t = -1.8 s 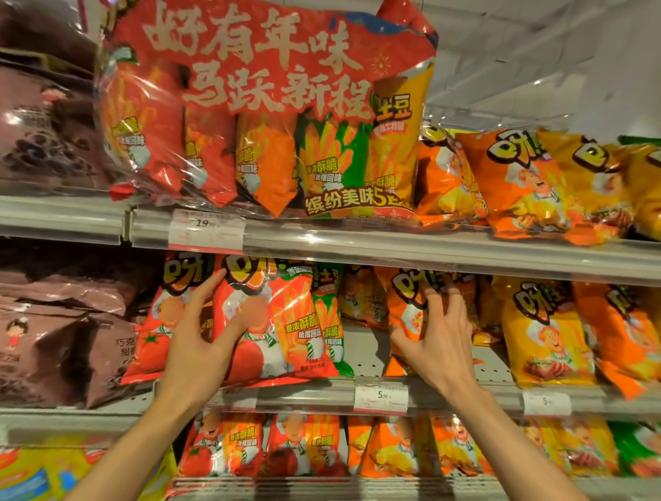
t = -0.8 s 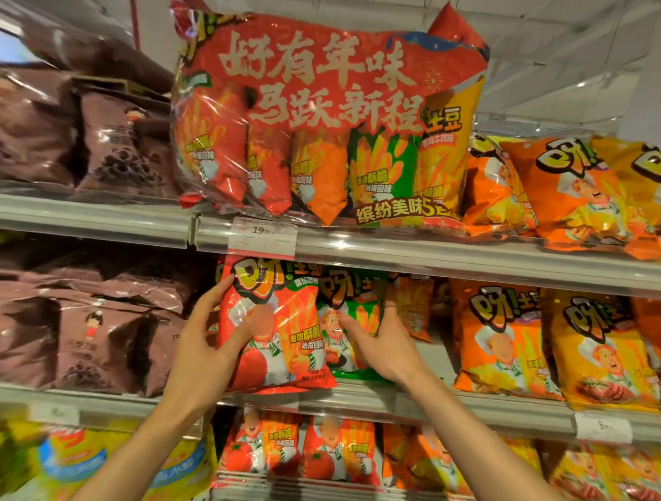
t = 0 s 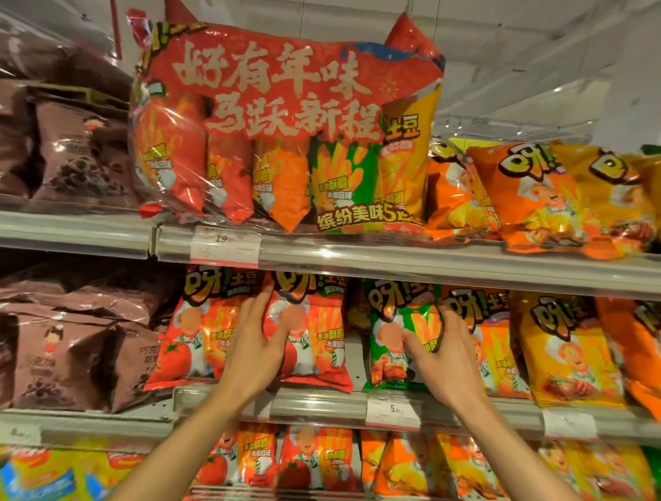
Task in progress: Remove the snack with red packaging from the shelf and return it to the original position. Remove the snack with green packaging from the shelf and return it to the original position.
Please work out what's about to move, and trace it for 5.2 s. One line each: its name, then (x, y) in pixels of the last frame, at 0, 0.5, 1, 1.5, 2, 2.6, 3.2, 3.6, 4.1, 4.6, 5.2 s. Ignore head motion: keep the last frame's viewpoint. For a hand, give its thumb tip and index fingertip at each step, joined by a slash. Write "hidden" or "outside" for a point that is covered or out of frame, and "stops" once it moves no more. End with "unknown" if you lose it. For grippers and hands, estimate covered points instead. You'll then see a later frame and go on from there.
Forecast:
green snack bag: (403, 336) (398, 337) (396, 335) (410, 346) outside outside outside outside outside outside outside
left hand: (290, 313)/(271, 281) (314, 333)/(310, 305) (332, 337)/(328, 314) (390, 346)/(366, 302) (643, 451)/(585, 379) outside outside outside outside outside outside
right hand: (405, 331)/(442, 305) (400, 333)/(434, 307) (400, 329)/(432, 304) (421, 339)/(441, 317) outside outside outside outside outside outside outside

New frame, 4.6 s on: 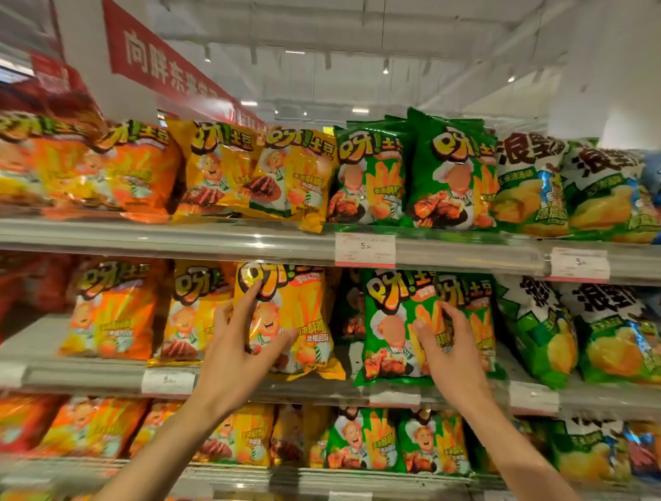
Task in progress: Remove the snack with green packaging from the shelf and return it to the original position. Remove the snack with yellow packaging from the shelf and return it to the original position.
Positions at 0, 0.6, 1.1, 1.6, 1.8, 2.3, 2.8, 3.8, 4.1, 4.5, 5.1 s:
green snack bag: (403, 325) (353, 316) (325, 311) stops
yellow snack bag: (286, 318) (246, 321) (261, 326) (296, 331) (322, 328) (353, 333) (367, 335) (299, 315) (302, 316) (286, 316) (291, 319)
orange snack bag: (264, 317) (264, 317) (264, 317) (264, 317) (264, 317) (271, 314) (263, 321) (159, 323) (162, 324) (162, 326) (38, 330)
left hand: (291, 335)/(259, 277) (238, 341)/(212, 280) (246, 344)/(221, 285) (204, 335)/(198, 298) (215, 331)/(203, 301) (261, 313)/(250, 303) (230, 315)/(224, 301) (103, 324)/(117, 305) (107, 325)/(121, 307) (112, 333)/(121, 314) outside
right hand: (419, 320)/(437, 300) (371, 317)/(399, 303) (267, 311)/(304, 291) (284, 308)/(314, 294) (306, 305)/(342, 291) (348, 313)/(376, 295) (371, 310)/(382, 300) (300, 297)/(321, 288) (299, 304)/(316, 302) (233, 320)/(256, 295) (49, 350)/(92, 301)

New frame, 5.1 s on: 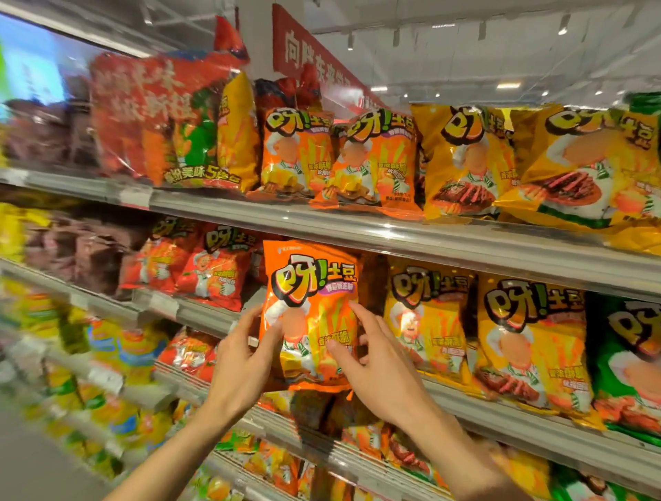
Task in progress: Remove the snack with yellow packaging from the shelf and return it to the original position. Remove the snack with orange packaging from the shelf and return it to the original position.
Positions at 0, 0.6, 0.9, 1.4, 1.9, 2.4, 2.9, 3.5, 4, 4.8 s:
orange snack bag: (310, 315) (222, 264) (254, 272) (267, 276) stops
left hand: (280, 321)/(277, 303) (213, 262)/(216, 251) (246, 267)/(246, 260) (259, 270)/(253, 260) (214, 266)/(216, 245) (122, 254)/(134, 238) (145, 255)/(154, 231) (151, 243)/(165, 221) (154, 245)/(147, 212) (146, 230)/(149, 211)
right hand: (329, 339)/(350, 294) (248, 277)/(269, 252) (275, 291)/(292, 280) (287, 299)/(302, 292) (247, 275)/(270, 251) (154, 265)/(183, 246) (147, 265)/(181, 231) (148, 266)/(188, 222) (151, 265)/(179, 224) (165, 236)/(182, 221)

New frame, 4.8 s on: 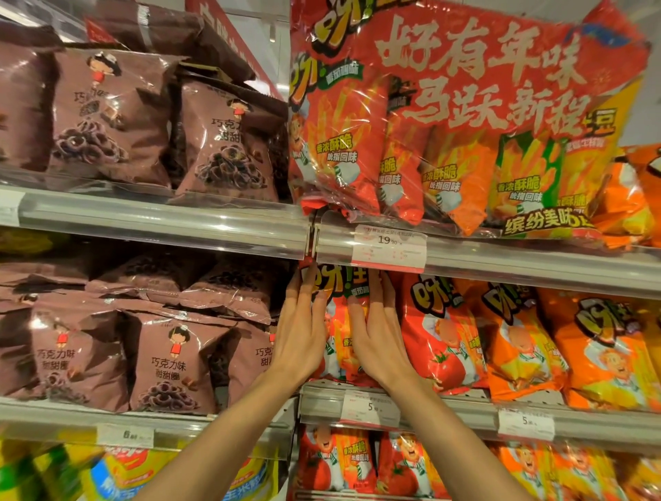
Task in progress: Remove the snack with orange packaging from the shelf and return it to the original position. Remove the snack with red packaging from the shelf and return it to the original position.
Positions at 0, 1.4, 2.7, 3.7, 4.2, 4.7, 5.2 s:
red tomato-flavor snack bag: (339, 325) (352, 327) (352, 327) (337, 328) (334, 327) stops
left hand: (320, 293)/(322, 262) (460, 336)/(420, 294) (449, 340)/(420, 280) (371, 319)/(359, 292) (370, 320)/(358, 292) (507, 341)/(501, 318) (525, 335)/(495, 301)
right hand: (353, 301)/(364, 272) (471, 335)/(484, 309) (462, 341)/(468, 285) (410, 328)/(418, 307) (410, 327)/(416, 308) (546, 334)/(558, 316) (574, 345)/(573, 320)

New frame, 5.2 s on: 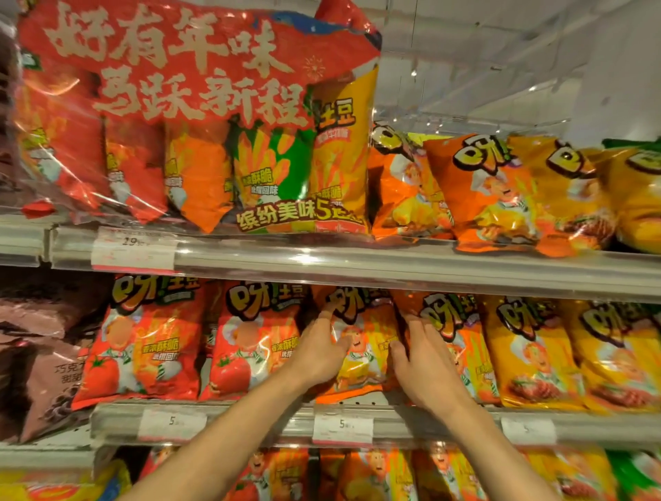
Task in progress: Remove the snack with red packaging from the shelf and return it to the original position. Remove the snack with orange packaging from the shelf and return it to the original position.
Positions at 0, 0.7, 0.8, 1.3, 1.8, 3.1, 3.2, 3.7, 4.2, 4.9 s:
orange snack bag: (356, 344) (355, 351) (352, 351) (356, 365) (354, 347) (351, 348) (348, 347) (341, 343) stops
orange snack bag: (454, 346) (454, 346) (454, 346) (454, 346) (454, 346) (454, 346) (454, 346) (439, 348) stops
left hand: (352, 334)/(336, 301) (333, 329)/(328, 296) (328, 330)/(324, 295) (351, 357)/(332, 294) (317, 326)/(291, 281) (276, 340)/(280, 309) (273, 335)/(277, 307) (422, 350)/(420, 312) (449, 333)/(420, 308) (417, 327)/(409, 301)
right hand: (397, 342)/(406, 316) (372, 331)/(394, 301) (368, 337)/(394, 299) (376, 353)/(382, 307) (374, 336)/(393, 290) (317, 336)/(338, 317) (323, 333)/(343, 309) (468, 334)/(487, 313) (460, 354)/(465, 297) (466, 346)/(481, 302)

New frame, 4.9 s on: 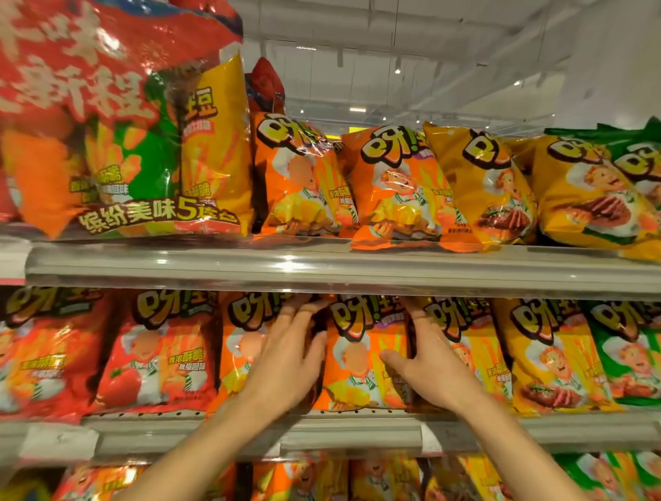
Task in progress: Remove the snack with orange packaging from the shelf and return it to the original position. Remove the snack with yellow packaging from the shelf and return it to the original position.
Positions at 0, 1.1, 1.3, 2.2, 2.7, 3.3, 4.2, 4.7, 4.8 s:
yellow snack bag: (553, 356) (553, 356) (553, 356) (553, 356) (542, 353) (551, 354) (549, 355) (585, 354) (585, 354)
yellow snack bag: (467, 349) (467, 349) (455, 356) (466, 356) (472, 353) (472, 353) (470, 354) (489, 354) (489, 354)
left hand: (324, 331)/(321, 303) (356, 337)/(349, 314) (444, 349)/(431, 309) (451, 345)/(437, 315) (495, 351)/(479, 320) (568, 357)/(525, 320) (490, 351)/(462, 318) (577, 349)/(559, 324) (621, 351)/(606, 331)
right hand: (381, 349)/(404, 301) (430, 322)/(446, 310) (481, 336)/(492, 317) (488, 343)/(481, 309) (544, 333)/(546, 314) (593, 354)/(583, 293) (526, 349)/(521, 326) (625, 334)/(635, 319) (649, 333)/outside

